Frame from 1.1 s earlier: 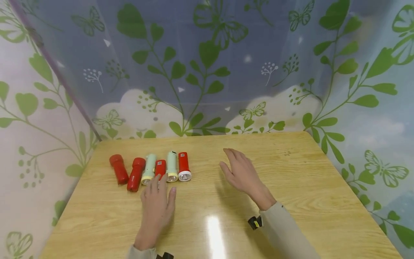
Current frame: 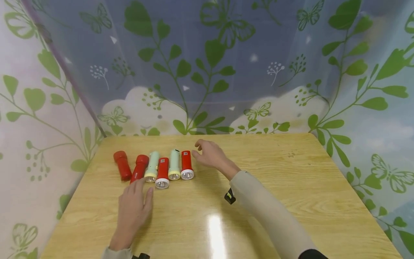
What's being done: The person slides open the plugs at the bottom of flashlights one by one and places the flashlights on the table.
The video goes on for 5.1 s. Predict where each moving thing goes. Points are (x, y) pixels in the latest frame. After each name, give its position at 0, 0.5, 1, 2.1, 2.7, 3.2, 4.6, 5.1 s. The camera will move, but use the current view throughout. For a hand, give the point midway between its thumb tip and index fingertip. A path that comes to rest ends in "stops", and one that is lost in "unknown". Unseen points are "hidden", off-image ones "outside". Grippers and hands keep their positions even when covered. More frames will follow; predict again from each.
red flashlight with white rim: (186, 165) (186, 165) (187, 165) (188, 165) (192, 161) (196, 154) (203, 164) (203, 167)
left hand: (153, 181) (148, 183) (148, 184) (151, 183) (154, 181) (163, 173) (186, 170) (195, 163)
right hand: (195, 148) (191, 150) (189, 155) (188, 157) (193, 154) (195, 144) (197, 153) (199, 155)

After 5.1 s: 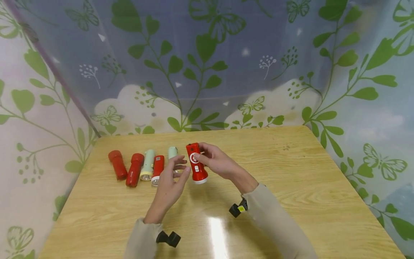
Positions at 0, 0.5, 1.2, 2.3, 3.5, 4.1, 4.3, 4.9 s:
red flashlight with white rim: (197, 163) (199, 165) (197, 166) (197, 166) (197, 168) (198, 169) (197, 167) (215, 155)
left hand: (189, 160) (190, 154) (192, 152) (191, 150) (193, 151) (193, 151) (193, 149) (205, 152)
right hand: (193, 152) (195, 153) (193, 154) (192, 154) (193, 155) (193, 156) (193, 156) (212, 144)

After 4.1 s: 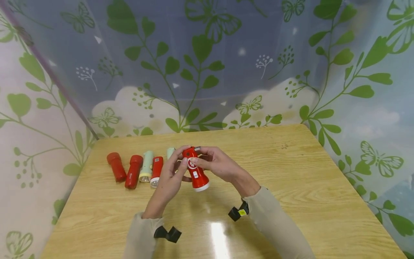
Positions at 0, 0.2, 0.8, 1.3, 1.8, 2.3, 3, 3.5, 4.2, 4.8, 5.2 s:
red flashlight with white rim: (196, 169) (196, 167) (213, 156) (234, 152) (245, 154) (248, 155) (250, 158) (251, 160) stops
left hand: (191, 152) (191, 150) (203, 152) (224, 153) (240, 156) (246, 157) (251, 161) stops
right hand: (191, 157) (191, 156) (210, 144) (231, 141) (241, 142) (245, 145) (247, 148) (248, 150) (249, 153) stops

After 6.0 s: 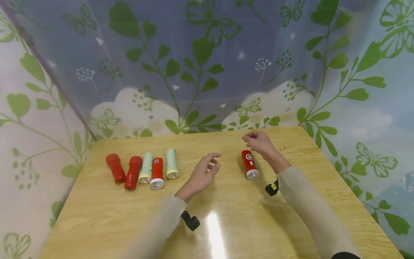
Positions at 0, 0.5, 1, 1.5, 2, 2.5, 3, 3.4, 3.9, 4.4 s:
pale green flashlight with yellow rim: (171, 163) (171, 163) (171, 163) (171, 163) (171, 163) (173, 163) (172, 162) (174, 162) (175, 162) (180, 157)
left hand: (220, 158) (185, 161) (165, 169) (157, 177) (152, 183) (153, 187) (152, 188) (153, 187) (153, 185) (158, 180)
right hand: (242, 138) (216, 140) (195, 148) (183, 153) (176, 154) (174, 158) (174, 159) (174, 159) (176, 158) (180, 151)

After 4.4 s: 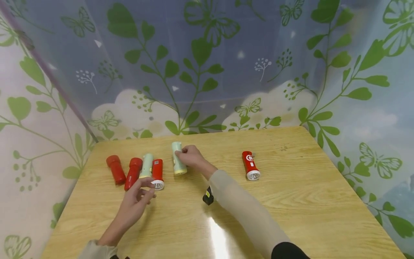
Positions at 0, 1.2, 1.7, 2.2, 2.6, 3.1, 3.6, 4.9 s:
pale green flashlight with yellow rim: (179, 158) (187, 156) (190, 160) (192, 165) (194, 164) (198, 165) (199, 166) (198, 170)
left hand: (158, 181) (172, 160) (181, 149) (186, 144) (189, 146) (190, 146) (191, 147) (193, 148)
right hand: (180, 152) (188, 147) (191, 151) (191, 155) (192, 156) (193, 157) (195, 158) (195, 160)

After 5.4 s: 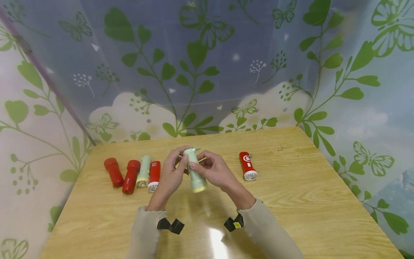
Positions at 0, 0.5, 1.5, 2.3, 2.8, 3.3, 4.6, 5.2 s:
pale green flashlight with yellow rim: (195, 170) (194, 171) (194, 169) (201, 161) (207, 158) (211, 159) (220, 165) (223, 166)
left hand: (191, 150) (191, 151) (185, 147) (194, 155) (201, 158) (206, 160) (217, 163) (219, 163)
right hand: (193, 162) (193, 163) (193, 161) (199, 153) (205, 151) (209, 151) (218, 158) (221, 159)

